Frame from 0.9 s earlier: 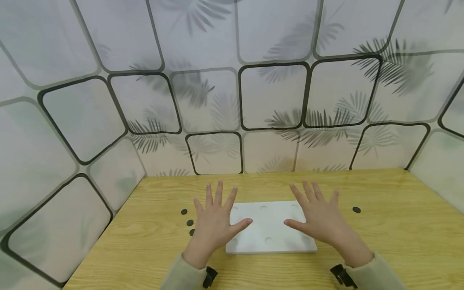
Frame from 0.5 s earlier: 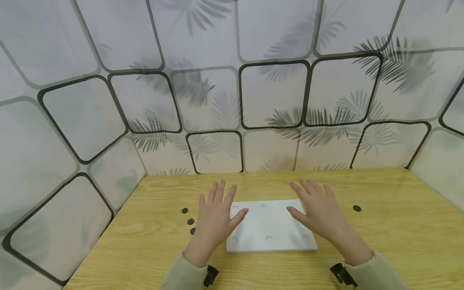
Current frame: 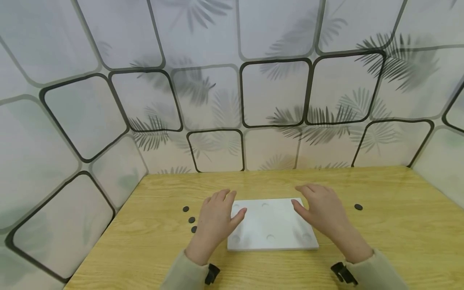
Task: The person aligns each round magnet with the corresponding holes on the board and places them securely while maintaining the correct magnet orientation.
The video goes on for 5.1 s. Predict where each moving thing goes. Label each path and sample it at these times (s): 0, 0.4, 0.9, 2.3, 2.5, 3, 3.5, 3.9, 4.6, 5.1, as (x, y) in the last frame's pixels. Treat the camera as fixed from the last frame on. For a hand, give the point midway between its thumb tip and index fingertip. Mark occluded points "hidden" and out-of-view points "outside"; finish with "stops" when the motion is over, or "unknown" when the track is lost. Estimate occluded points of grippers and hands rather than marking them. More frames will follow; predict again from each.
left hand: (241, 200) (240, 202) (240, 204) (243, 207) (243, 207) (244, 213) (244, 226) (243, 232) (236, 243) (235, 243)
right hand: (294, 195) (295, 195) (298, 193) (323, 203) (323, 206) (326, 215) (327, 220) (328, 222) (325, 222) (331, 230)

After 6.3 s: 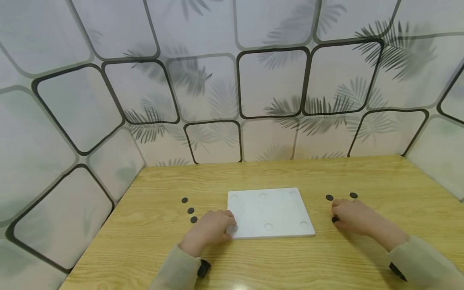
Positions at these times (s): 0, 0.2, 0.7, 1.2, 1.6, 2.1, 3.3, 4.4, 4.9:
round black magnet: (335, 219) (335, 219) (334, 218) (322, 208) (309, 200) (297, 194) (292, 193) stops
right hand: (335, 224) (335, 223) (334, 218) (322, 210) (311, 202) (299, 196) (294, 194) stops

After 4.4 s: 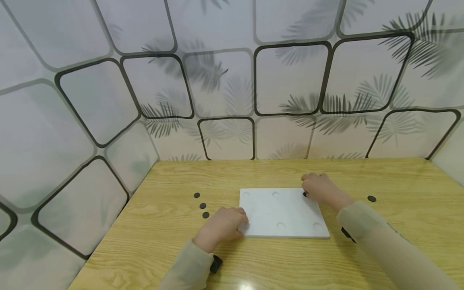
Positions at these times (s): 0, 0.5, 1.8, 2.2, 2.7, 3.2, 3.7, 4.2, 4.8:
right hand: (307, 195) (308, 196) (339, 199) (341, 200) (343, 201) stops

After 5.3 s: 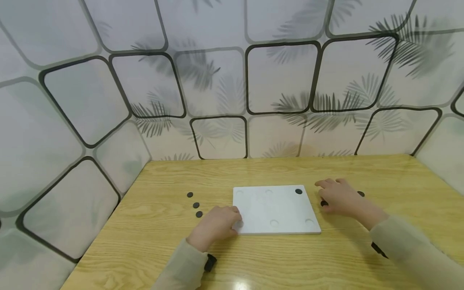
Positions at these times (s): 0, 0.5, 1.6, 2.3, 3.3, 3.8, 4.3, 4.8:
round black magnet: (324, 203) (315, 212) (310, 220) stops
right hand: (325, 205) (318, 214) (312, 223) (311, 224) (311, 224) (311, 224) (313, 219) (323, 212)

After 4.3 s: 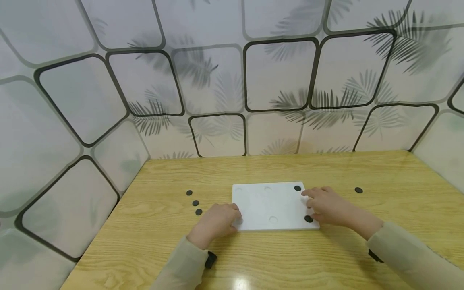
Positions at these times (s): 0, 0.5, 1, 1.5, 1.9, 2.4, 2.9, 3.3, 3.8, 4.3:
right hand: (311, 216) (321, 208) (335, 204) (343, 201) (346, 196) (352, 195) (357, 195) stops

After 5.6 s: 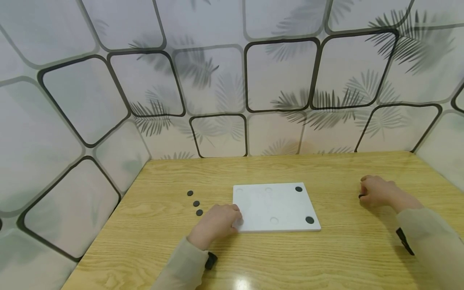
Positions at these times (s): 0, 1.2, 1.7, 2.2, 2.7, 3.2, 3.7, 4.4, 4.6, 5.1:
round black magnet: (361, 196) (347, 197) (333, 198) (321, 200) (306, 204) (289, 211) (276, 217) (273, 220) stops
right hand: (361, 198) (346, 198) (333, 200) (320, 202) (306, 206) (290, 213) (277, 219) (275, 222) stops

